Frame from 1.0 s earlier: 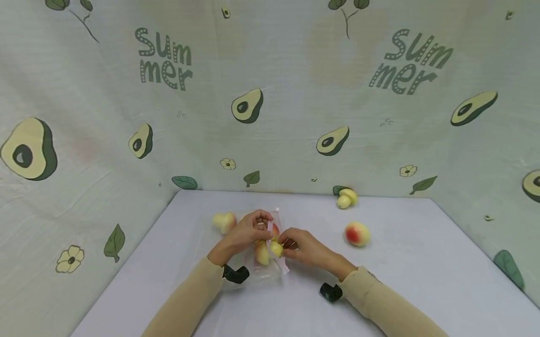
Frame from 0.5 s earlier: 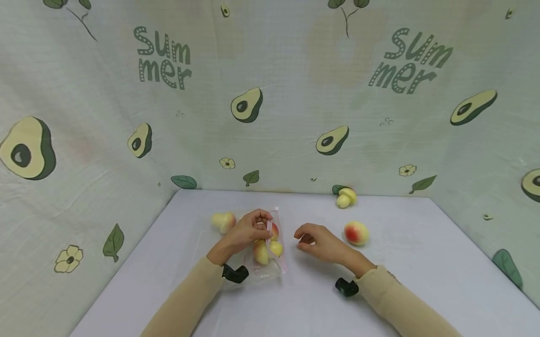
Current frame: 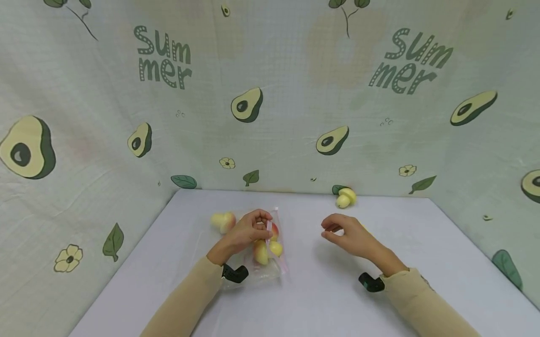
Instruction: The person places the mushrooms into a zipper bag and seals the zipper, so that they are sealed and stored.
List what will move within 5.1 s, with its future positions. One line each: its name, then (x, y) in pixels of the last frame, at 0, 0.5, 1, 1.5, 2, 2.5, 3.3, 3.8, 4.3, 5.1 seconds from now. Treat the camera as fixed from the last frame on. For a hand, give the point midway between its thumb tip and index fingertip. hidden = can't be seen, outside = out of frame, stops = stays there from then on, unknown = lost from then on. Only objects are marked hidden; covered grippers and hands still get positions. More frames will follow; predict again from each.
yellow toy mushroom with red-tipped cap: (356, 232) (356, 232) (355, 233) (356, 232) (356, 233) (356, 233) (344, 235) (338, 236) (337, 237) (333, 236)
right hand: (324, 233) (346, 227) (352, 226) (356, 229) (359, 231) (358, 231) (347, 236) (341, 238) stops

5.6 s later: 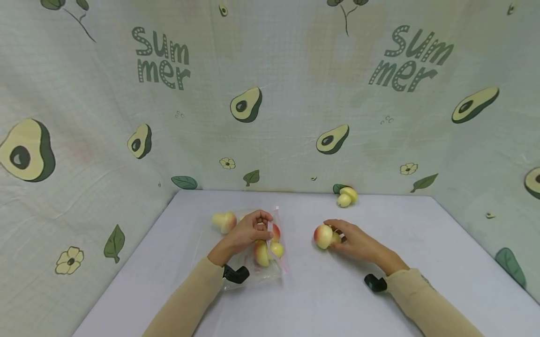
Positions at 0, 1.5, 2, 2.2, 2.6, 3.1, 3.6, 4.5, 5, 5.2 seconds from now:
yellow toy mushroom with red-tipped cap: (326, 237) (296, 247) (293, 247) (291, 247) (284, 249) (280, 249) (278, 248) (269, 249) stops
right hand: (331, 238) (303, 248) (301, 250) (298, 251) (290, 255) (284, 256) (286, 253) (283, 249) (286, 248) (295, 239)

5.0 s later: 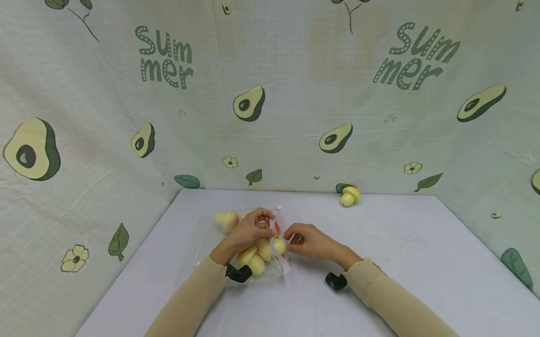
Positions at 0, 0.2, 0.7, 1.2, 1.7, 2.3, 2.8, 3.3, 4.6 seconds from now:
yellow toy mushroom with red-tipped cap: (350, 196) (350, 196) (350, 196) (350, 196) (346, 194) (346, 197) (339, 201) (333, 209) (311, 229)
right hand: (289, 247) (298, 238) (326, 214) (339, 198) (342, 195) (345, 199) (343, 201) (334, 209) (310, 230)

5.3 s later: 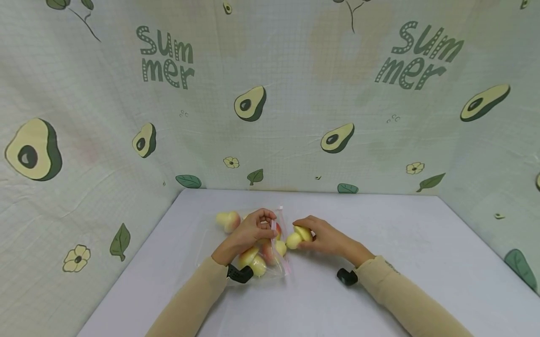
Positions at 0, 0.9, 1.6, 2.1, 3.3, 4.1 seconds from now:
yellow toy mushroom with red-tipped cap: (299, 238) (288, 240) (283, 244) (278, 245) (264, 252) (264, 252)
right hand: (298, 238) (286, 243) (291, 244) (285, 247) (285, 247) (293, 229)

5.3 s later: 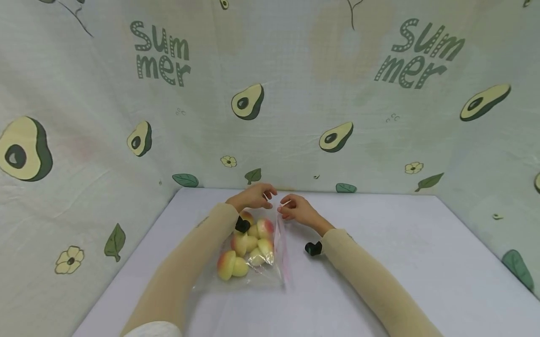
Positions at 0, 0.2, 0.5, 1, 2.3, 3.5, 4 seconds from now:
right hand: (281, 208) (281, 210) (280, 211) (280, 211) (283, 213) (283, 235) (285, 244)

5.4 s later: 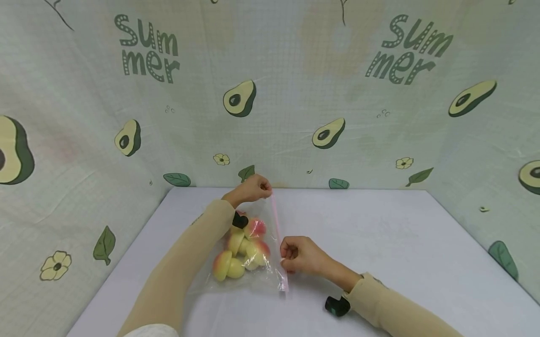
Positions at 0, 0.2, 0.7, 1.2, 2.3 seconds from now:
right hand: (286, 266) (287, 271) (288, 285) (289, 284) (299, 268)

